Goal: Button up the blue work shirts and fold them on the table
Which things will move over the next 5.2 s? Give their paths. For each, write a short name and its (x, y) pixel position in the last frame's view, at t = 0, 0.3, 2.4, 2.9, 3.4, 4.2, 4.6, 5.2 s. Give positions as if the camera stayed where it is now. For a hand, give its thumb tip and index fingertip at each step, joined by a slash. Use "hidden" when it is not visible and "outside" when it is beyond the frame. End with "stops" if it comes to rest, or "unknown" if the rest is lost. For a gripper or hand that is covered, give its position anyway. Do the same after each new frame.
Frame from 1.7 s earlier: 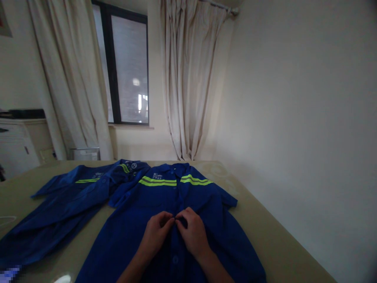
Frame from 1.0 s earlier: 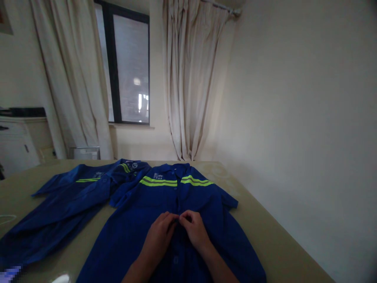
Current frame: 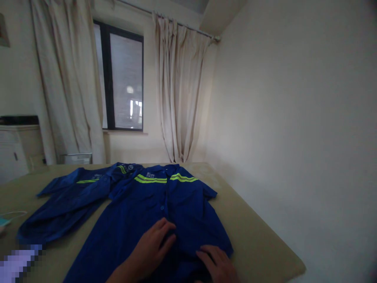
blue short-sleeved work shirt with reflective stripes: (163, 212) (160, 212) hidden (178, 222) (178, 222) (178, 216) stops
left hand: (170, 237)/(174, 227) (157, 276)/(162, 246) unknown
right hand: (197, 276)/(196, 253) (211, 251)/(198, 242) unknown

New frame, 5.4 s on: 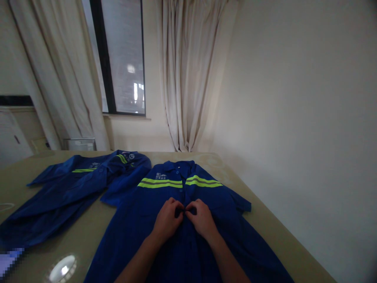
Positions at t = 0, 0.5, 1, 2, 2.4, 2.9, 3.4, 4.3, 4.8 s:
left hand: (180, 213)/(184, 210) (180, 210)/(183, 214) (179, 211)/(182, 213) (182, 210)/(185, 209) (184, 206)/(183, 207) (184, 204)/(183, 210) (185, 206)/(183, 211) (180, 211)/(185, 207) (174, 207)/(176, 196)
right hand: (188, 212)/(185, 210) (188, 213)/(184, 211) (186, 213)/(185, 212) (189, 209)/(185, 210) (188, 206)/(186, 207) (186, 205)/(184, 206) (187, 205)/(184, 206) (185, 207)/(184, 209) (198, 207)/(190, 204)

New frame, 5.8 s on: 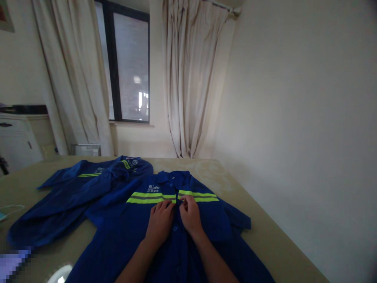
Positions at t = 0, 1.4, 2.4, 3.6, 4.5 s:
right hand: (182, 206)/(180, 203) (176, 210)/(175, 208) (177, 210)/(175, 211) stops

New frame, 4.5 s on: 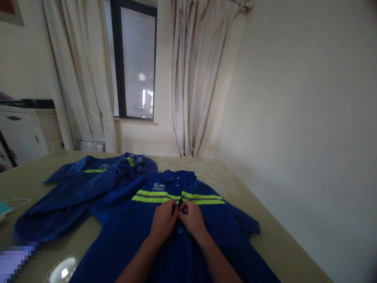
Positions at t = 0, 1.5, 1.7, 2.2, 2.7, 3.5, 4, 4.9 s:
blue short-sleeved work shirt with reflective stripes: (181, 243) (180, 242) (181, 242) (181, 243) (176, 252) (180, 251) stops
left hand: (176, 208)/(177, 209) (176, 205)/(178, 202) (176, 207)/(181, 203) (176, 205)/(178, 206) (174, 220)/(180, 213) (180, 204)/(184, 209) (184, 206)/(188, 198) (173, 210)/(180, 199)
right hand: (180, 212)/(180, 211) (183, 203)/(181, 203) (182, 203)/(180, 204) (185, 203)/(182, 199) (183, 209)/(182, 195) (189, 208)/(186, 195) (186, 201)/(191, 190) (189, 198)/(187, 190)

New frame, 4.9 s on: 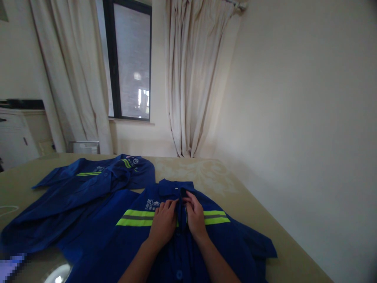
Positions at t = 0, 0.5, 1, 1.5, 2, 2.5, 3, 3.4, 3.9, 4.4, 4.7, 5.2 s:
left hand: (171, 213)/(178, 200) (173, 206)/(177, 200) (178, 204)/(179, 202) stops
right hand: (187, 199)/(185, 191) (185, 206)/(180, 205) (184, 203)/(182, 203) (182, 205)/(181, 202) (184, 202)/(184, 203) (183, 200)/(181, 199) (184, 213)/(181, 210) (189, 210)/(183, 200) (184, 208)/(180, 200) (183, 204)/(179, 200) stops

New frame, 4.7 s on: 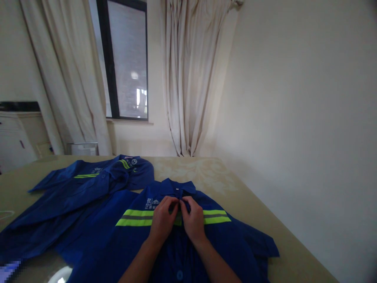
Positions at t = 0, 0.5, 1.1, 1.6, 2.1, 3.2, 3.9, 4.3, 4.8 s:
blue short-sleeved work shirt with reflective stripes: (180, 258) (180, 257) (179, 255) (179, 256) (179, 257) (180, 237) (180, 234) (176, 238) (176, 240)
left hand: (177, 204)/(180, 203) (177, 203)/(179, 203) (176, 203)/(178, 202) (180, 204)/(181, 201) (177, 206)/(181, 202) (174, 192)/(174, 183) (179, 197)/(181, 196) (196, 240)/(191, 218) (190, 237)/(187, 217)
right hand: (182, 201)/(179, 200) (182, 202)/(179, 201) (181, 202)/(176, 203) (183, 205)/(180, 204) (180, 201)/(181, 205) (186, 190)/(189, 181) (195, 186)/(194, 184) (197, 185)/(195, 184) (224, 207)/(225, 202)

